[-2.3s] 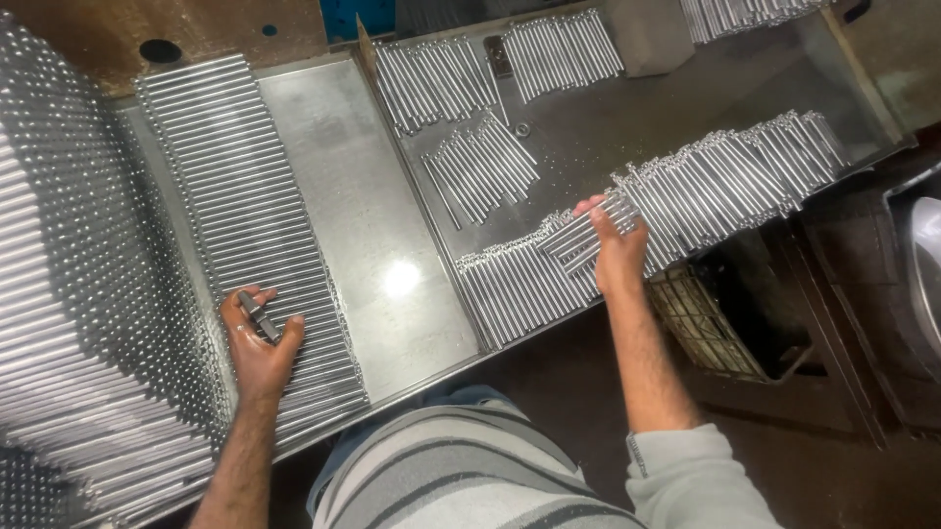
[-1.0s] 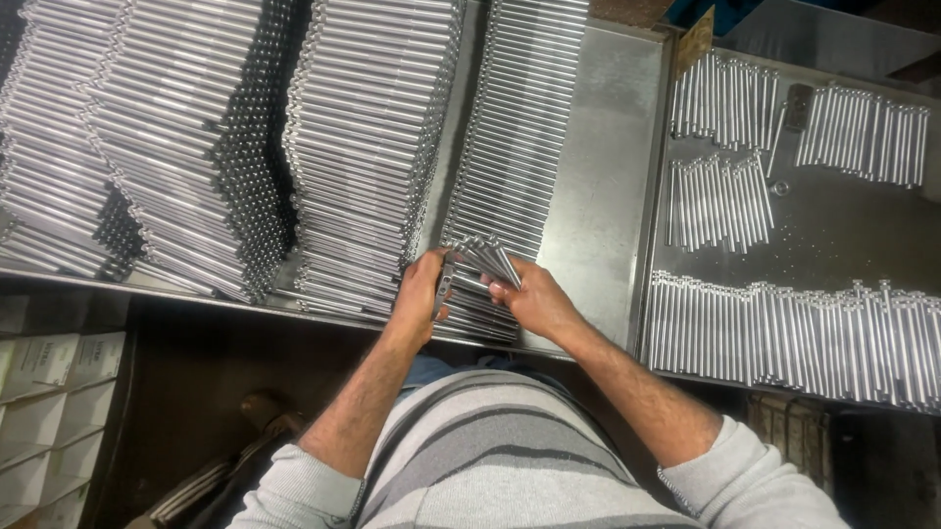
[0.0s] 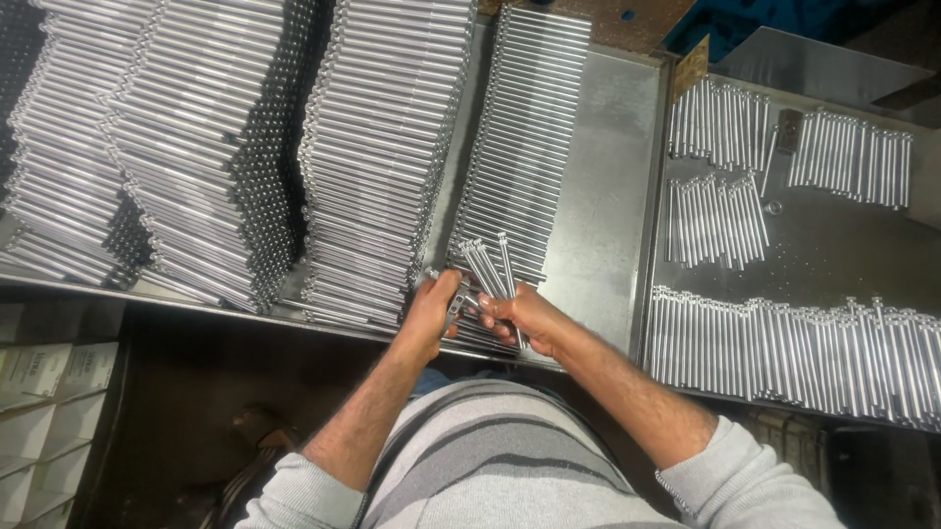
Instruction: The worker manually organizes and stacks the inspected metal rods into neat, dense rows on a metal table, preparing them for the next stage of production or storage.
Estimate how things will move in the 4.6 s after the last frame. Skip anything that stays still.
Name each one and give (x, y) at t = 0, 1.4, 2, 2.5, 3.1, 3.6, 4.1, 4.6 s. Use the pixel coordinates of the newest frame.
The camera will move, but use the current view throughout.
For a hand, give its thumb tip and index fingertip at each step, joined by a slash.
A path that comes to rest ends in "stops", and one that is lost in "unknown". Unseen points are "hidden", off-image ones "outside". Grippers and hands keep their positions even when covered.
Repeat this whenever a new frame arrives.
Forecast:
small metal gauge block with holes: (459, 304) (465, 289) (439, 298) (461, 290) (440, 294) (465, 287) (443, 285) (465, 275)
bunch of silver metal rods: (494, 276) (487, 263) (496, 235) (494, 258) (497, 229) (484, 270) (494, 237) (475, 261)
left hand: (463, 273)/(463, 289) (472, 256)/(470, 269) (432, 253)/(458, 275) (465, 245)/(470, 267) (420, 243)/(458, 270) (460, 245)/(465, 266) (430, 234)/(462, 263) (465, 243)/(484, 254)
right hand: (477, 300)/(485, 313) (478, 287)/(479, 287) (516, 250)/(510, 243) (493, 276)/(486, 271) (512, 248)/(511, 238) (493, 286)/(481, 293) (517, 258)/(501, 250) (485, 282)/(474, 283)

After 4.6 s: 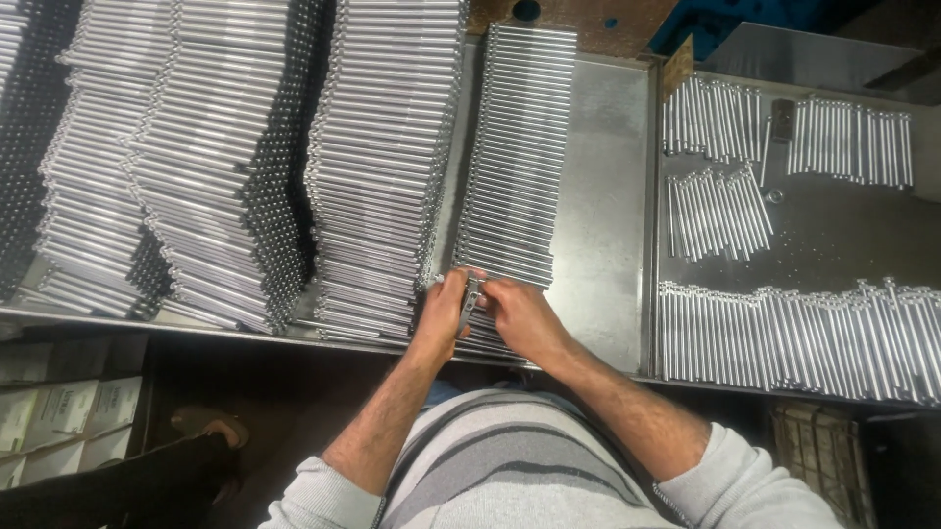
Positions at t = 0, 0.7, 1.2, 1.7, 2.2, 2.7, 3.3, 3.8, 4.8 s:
small metal gauge block with holes: (469, 300) (461, 303) (452, 256) (462, 257) (484, 270) (485, 259) (485, 259) (481, 273) (469, 274)
bunch of silver metal rods: hidden hidden hidden hidden hidden hidden hidden (848, 365) (748, 367)
left hand: (466, 268)/(486, 277) (441, 251)/(481, 276) (475, 257)/(461, 237) (484, 262)/(471, 238) (513, 288)/(492, 241) (507, 273)/(496, 233) (510, 271)/(495, 231) (506, 283)/(489, 243) (496, 289)/(481, 253)
right hand: (489, 305)/(479, 307) (496, 295)/(488, 309) (513, 292)/(561, 242) (508, 279)/(495, 243) (513, 125)/(506, 93) (597, 127)/(591, 114) (804, 397)/(848, 419) (817, 367)/(870, 373) (738, 353)/(756, 357)

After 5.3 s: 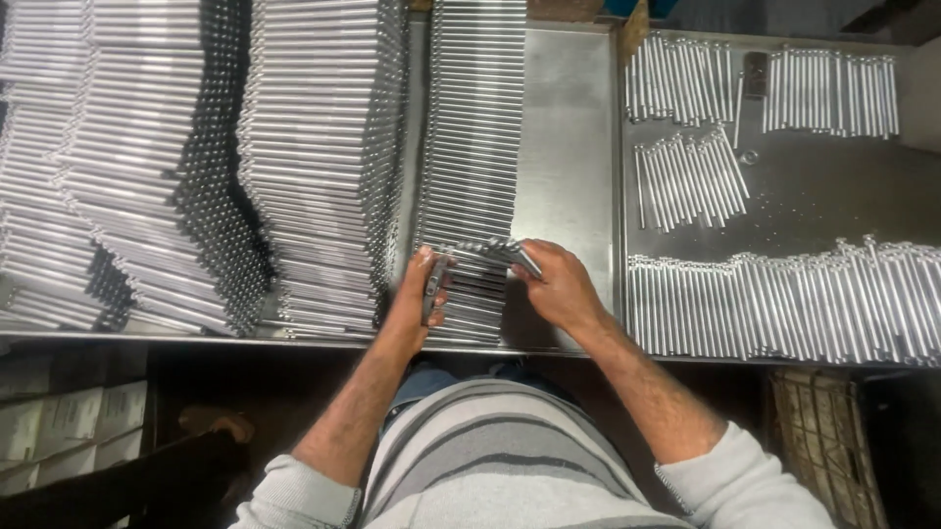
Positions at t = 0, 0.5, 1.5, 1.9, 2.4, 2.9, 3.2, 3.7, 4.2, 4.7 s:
small metal gauge block with holes: (434, 288) (440, 293) (415, 302) (447, 289) (435, 289) (434, 294) (412, 297) (440, 288) (429, 294) (417, 291)
bunch of silver metal rods: (500, 254) (477, 260) (486, 246) (465, 261) (491, 247) (484, 266) (479, 233) (463, 260) (461, 268) (463, 239)
left hand: (423, 248)/(451, 261) (436, 263)/(441, 282) (401, 264)/(434, 276) (442, 254)/(446, 269) (422, 240)/(453, 263) (428, 256)/(447, 271) (392, 256)/(429, 267) (434, 258)/(455, 261) (419, 253)/(438, 274) (399, 248)/(435, 263)
right hand: (513, 270)/(509, 263) (463, 289)/(463, 287) (490, 266)/(492, 265) (467, 283)/(469, 287) (476, 273)/(478, 275) (470, 291)/(473, 292) (489, 251)/(488, 248) (455, 280)/(457, 287) (466, 284)/(469, 286) (484, 251)/(479, 249)

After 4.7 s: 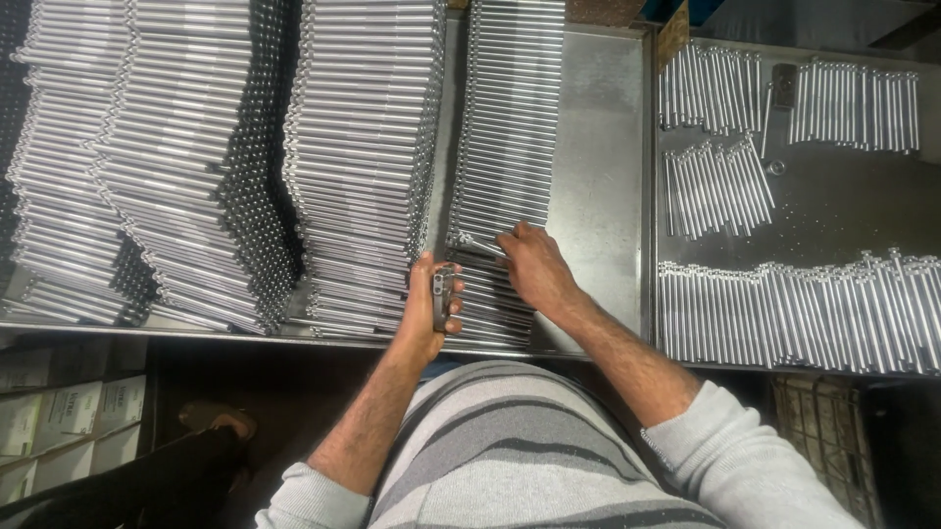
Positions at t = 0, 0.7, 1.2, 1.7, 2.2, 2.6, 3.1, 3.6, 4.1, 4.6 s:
small metal gauge block with holes: (441, 298) (468, 296) (454, 294) (434, 290) (462, 277) (471, 277) (470, 286) (439, 284) (430, 292) (460, 270)
bunch of silver metal rods: (487, 245) (496, 271) (498, 261) (500, 238) (475, 250) (503, 240) (504, 241) (703, 164) (546, 162) (463, 257)
left hand: (424, 254)/(458, 269) (476, 268)/(482, 274) (450, 249)/(474, 266) (421, 246)/(460, 263) (472, 238)/(473, 247) (488, 243)/(504, 264) (489, 326)/(486, 281) (469, 301)/(455, 268) (430, 255)/(443, 255) (455, 244)/(479, 253)
right hand: (508, 259)/(503, 257) (477, 290)/(484, 292) (490, 276)/(492, 273) (520, 262)/(512, 259) (494, 272)/(479, 252) (489, 266)/(482, 278) (529, 259)/(521, 250) (681, 173)/(694, 158) (552, 175)/(547, 166) (476, 261)/(470, 275)

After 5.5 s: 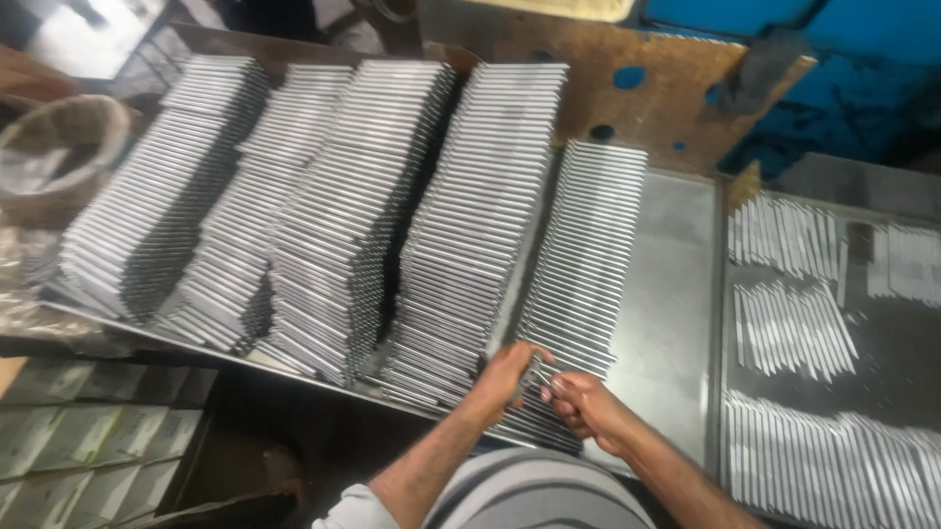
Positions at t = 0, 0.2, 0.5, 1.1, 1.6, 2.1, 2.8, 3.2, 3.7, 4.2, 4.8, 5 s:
small metal gauge block with holes: (529, 376) (511, 371) (517, 333) (519, 335) (551, 378) (558, 359) (557, 352) (544, 360) (536, 364) (499, 384) (520, 432) (522, 430)
bunch of silver metal rods: hidden hidden hidden hidden hidden hidden hidden (891, 456) (924, 499) (813, 477) (552, 392) (566, 395)
left hand: (530, 345)/(550, 361) (507, 329)/(531, 351) (537, 326)/(530, 309) (543, 343)/(528, 318) (567, 404)/(566, 350) (572, 381)/(573, 338) (575, 372)/(571, 332) (561, 378)/(558, 339) (554, 386)/(551, 344) (509, 379)/(506, 348) (525, 389)/(530, 414) (533, 400)/(532, 422)
right hand: (551, 373)/(548, 398) (575, 379)/(575, 394) (585, 357)/(595, 325) (561, 375)/(546, 343) (577, 261)/(568, 239) (689, 404)/(696, 386) outside (860, 443)/(926, 456) outside/(940, 470) (777, 459)/(791, 454) (552, 417)/(558, 422) (550, 426)/(554, 427)

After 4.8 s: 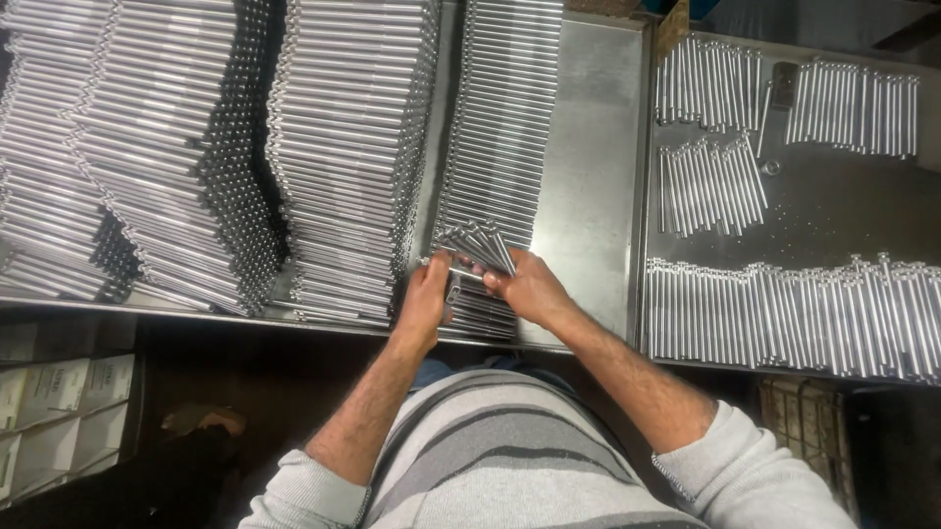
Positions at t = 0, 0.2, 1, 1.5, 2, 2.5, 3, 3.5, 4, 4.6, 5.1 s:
small metal gauge block with holes: (451, 295) (453, 293) (452, 289) (467, 265) (469, 285) (451, 295) (453, 299) (474, 301) (497, 287) (461, 286) (466, 296)
bunch of silver metal rods: (479, 250) (494, 251) (739, 124) (573, 166) (503, 252) (495, 258) (500, 234) (502, 265) (507, 265) (732, 59) (489, 255)
left hand: (450, 251)/(461, 277) (460, 261)/(463, 284) (478, 311)/(473, 273) (456, 220)/(487, 236) (469, 242)/(476, 263) (447, 244)/(469, 266) (438, 250)/(470, 272) (478, 262)/(481, 285) (524, 315)/(513, 285) (495, 303)/(467, 245) (456, 243)/(476, 262)
right hand: (481, 275)/(489, 279) (480, 284)/(484, 285) (701, 139)/(710, 128) (580, 184)/(580, 171) (503, 273)/(503, 270) (505, 278)/(508, 280) (516, 252)/(519, 248) (493, 284)/(497, 290) (532, 288)/(522, 271) (701, 72)/(696, 64) (505, 280)/(493, 265)

